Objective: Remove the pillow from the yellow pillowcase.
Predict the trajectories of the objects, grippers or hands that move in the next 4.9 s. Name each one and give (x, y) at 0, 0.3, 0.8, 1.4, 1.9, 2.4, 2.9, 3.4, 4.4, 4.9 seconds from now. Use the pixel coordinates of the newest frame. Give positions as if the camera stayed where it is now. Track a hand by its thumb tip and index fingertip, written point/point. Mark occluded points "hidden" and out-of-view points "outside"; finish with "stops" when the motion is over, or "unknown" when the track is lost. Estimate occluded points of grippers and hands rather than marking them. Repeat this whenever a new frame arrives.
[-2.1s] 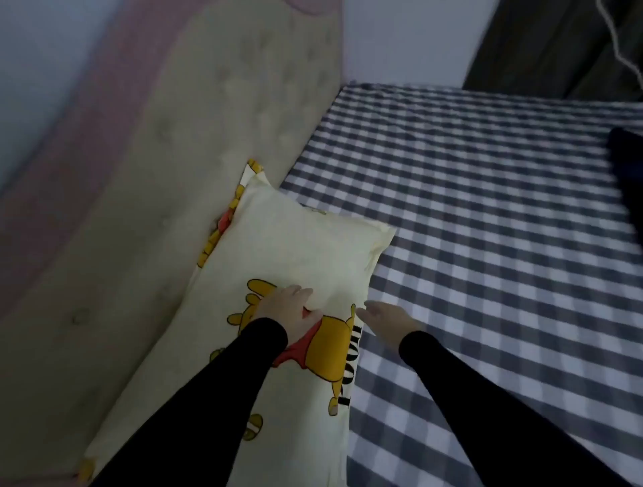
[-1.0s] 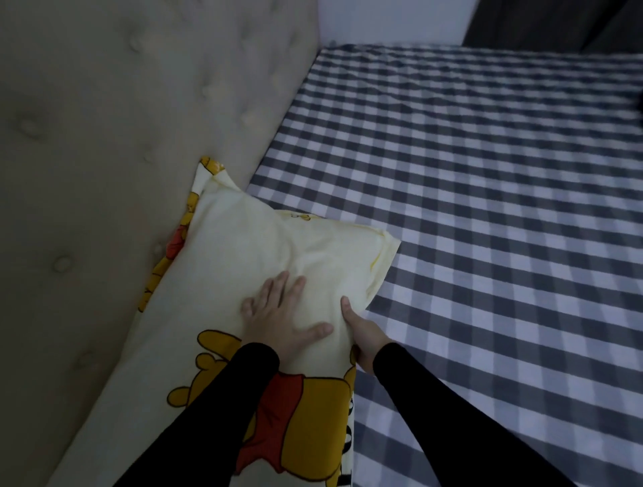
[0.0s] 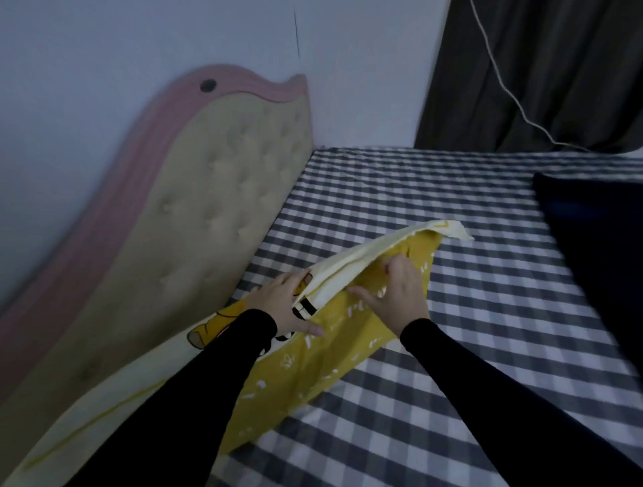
yellow Winnie the Pooh pillowcase: (276, 362) (300, 337) (338, 319) (337, 351) (386, 410) (375, 429) (373, 448) (395, 455) (409, 451) (388, 440)
white pillow: hidden hidden hidden hidden hidden hidden hidden hidden (504, 431) (510, 455)
left hand: (329, 334)/(307, 267) (360, 312)/(333, 252) (397, 285)/(384, 258) (386, 290)/(379, 263) (465, 382)/(447, 330) (466, 368)/(438, 337) (456, 360)/(442, 364) (486, 386)/(461, 366) (514, 420)/(501, 376) (530, 434)/(508, 387)
right hand: (348, 285)/(380, 269) (373, 273)/(371, 244) (416, 267)/(405, 246) (405, 250)/(407, 254) (462, 316)/(461, 340) (479, 368)/(484, 354) (520, 376)/(520, 389) (546, 378)/(552, 398) (507, 385)/(530, 403) (514, 408)/(539, 423)

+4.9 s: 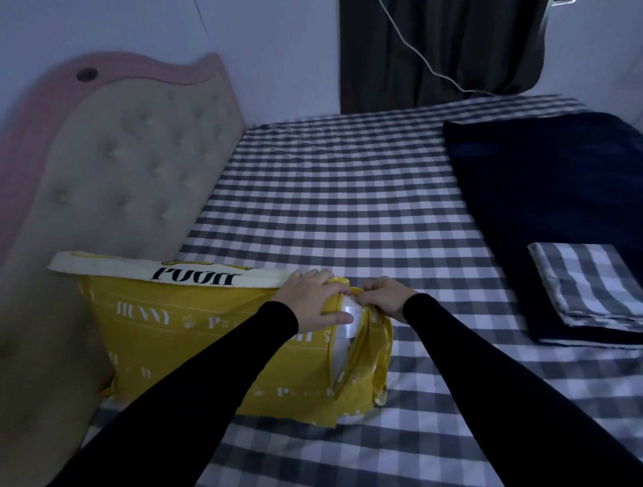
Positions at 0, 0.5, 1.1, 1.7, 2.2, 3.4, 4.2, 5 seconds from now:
yellow Winnie the Pooh pillowcase: (231, 336) (236, 341) (256, 298) (255, 304) (258, 293) (270, 261) (276, 273) (290, 244)
white pillow: (344, 336) (342, 330) (353, 268) (348, 288) (345, 284) (309, 205) (288, 214) (281, 167)
left hand: (352, 316)/(348, 289) (335, 328)/(329, 300) (341, 325)/(337, 300) (357, 268)/(356, 253) (364, 260)/(350, 246) (325, 161)/(305, 148) (319, 199)/(293, 193) (292, 107)/(255, 138)
right hand: (352, 303)/(361, 308) (352, 293)/(349, 296) (361, 306)/(360, 307) (357, 269)/(375, 278) (359, 262)/(360, 283) (333, 158)/(321, 177) (326, 176)/(323, 194) (357, 119)/(354, 136)

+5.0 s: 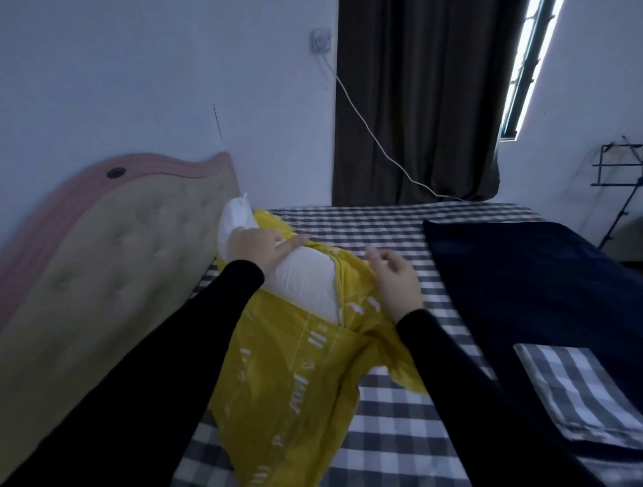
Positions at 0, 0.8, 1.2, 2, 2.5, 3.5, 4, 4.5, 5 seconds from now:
yellow Winnie the Pooh pillowcase: (301, 356) (278, 344) (285, 352) (270, 353) (253, 362) (358, 386) (350, 369) (341, 359) (339, 350)
white pillow: (296, 281) (297, 257) (266, 253) (178, 261) (154, 269) (229, 382) (212, 393) (221, 372) (219, 362)
left hand: (312, 235)/(274, 252) (329, 228)/(286, 237) (290, 210)/(262, 239) (313, 254)/(290, 247) (289, 245)/(273, 254) (246, 307)/(236, 324) (245, 335)/(242, 328) (263, 315)/(239, 329) (238, 313)/(231, 307)
right hand: (366, 248)/(362, 259) (370, 272)/(354, 269) (320, 268)/(329, 248) (308, 289)/(321, 262) (266, 287)/(292, 267) (302, 324)/(315, 311) (269, 363)/(286, 330) (297, 316)/(310, 304) (296, 318)/(310, 307)

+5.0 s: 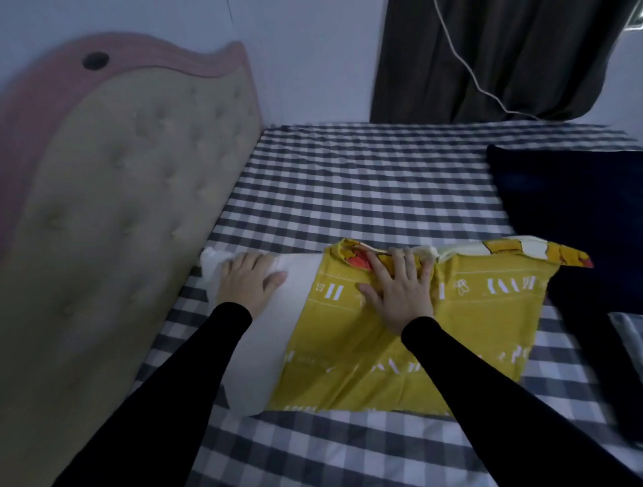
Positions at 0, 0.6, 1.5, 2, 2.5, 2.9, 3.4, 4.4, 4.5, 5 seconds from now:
yellow Winnie the Pooh pillowcase: (417, 326) (382, 305) (386, 299) (399, 312) (397, 309) (402, 291) (416, 272) (389, 283) (391, 276) (415, 281)
white pillow: (263, 331) (269, 289) (268, 296) (271, 312) (270, 315) (272, 296) (256, 349) (243, 377) (244, 380) (250, 366)
left hand: (283, 272)/(270, 259) (275, 344)/(260, 329) (266, 314)/(237, 324) (269, 348)/(236, 338) (310, 385)/(295, 323) (307, 312)/(287, 312) (294, 288)/(253, 284) (263, 315)/(253, 291) (274, 339)/(249, 290) (276, 347)/(260, 309)
right hand: (360, 282)/(373, 264) (302, 382)/(312, 333) (366, 319)/(367, 330) (357, 351)/(383, 362) (355, 333)/(382, 365) (325, 318)/(370, 285) (329, 279)/(337, 241) (295, 334)/(298, 272) (293, 329)/(297, 272) (328, 307)/(339, 262)

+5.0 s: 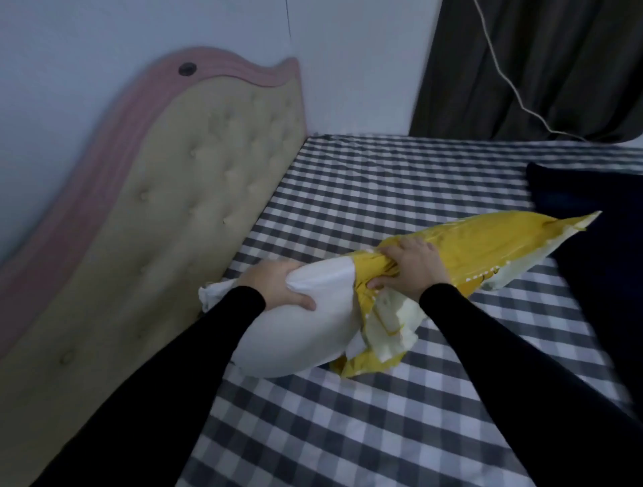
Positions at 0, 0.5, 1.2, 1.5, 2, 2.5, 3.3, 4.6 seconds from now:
yellow Winnie the Pooh pillowcase: (447, 266) (447, 307) (443, 304) (438, 307) (454, 305) (487, 368) (489, 361) (496, 377)
white pillow: (296, 321) (280, 342) (279, 336) (287, 337) (290, 300) (333, 343) (332, 333) (320, 344)
left hand: (320, 306)/(307, 278) (283, 346)/(287, 283) (342, 329)/(325, 273) (349, 310)/(330, 292) (345, 248)/(314, 258) (375, 299)/(361, 283) (454, 321)/(416, 302) (422, 318)/(391, 305)
right hand: (366, 282)/(378, 246) (369, 318)/(384, 275) (367, 304)/(381, 269) (376, 296)/(386, 289) (446, 259)/(449, 262) (484, 316)/(480, 307) (490, 332)/(527, 313) (482, 317)/(476, 325)

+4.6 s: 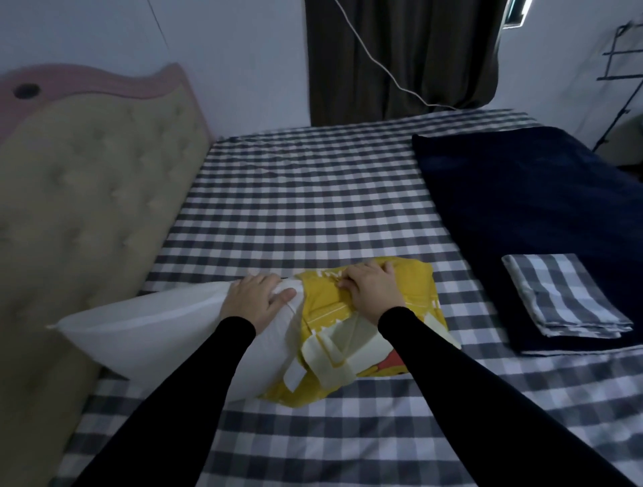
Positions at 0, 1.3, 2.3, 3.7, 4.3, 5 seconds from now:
yellow Winnie the Pooh pillowcase: (362, 321) (376, 317) (388, 319) (381, 324) (391, 314) (391, 314)
white pillow: (206, 336) (231, 307) (244, 317) (243, 300) (165, 279) (129, 287)
left hand: (292, 288)/(276, 285) (335, 275)/(322, 261) (325, 279)/(304, 279) (289, 231)/(262, 247) (68, 230)/(70, 231) (87, 278)/(63, 265)
right hand: (342, 275)/(343, 283) (381, 279)/(400, 257) (419, 273)/(418, 271) (338, 262)/(364, 227) (252, 232)/(279, 234) (164, 272)/(203, 267)

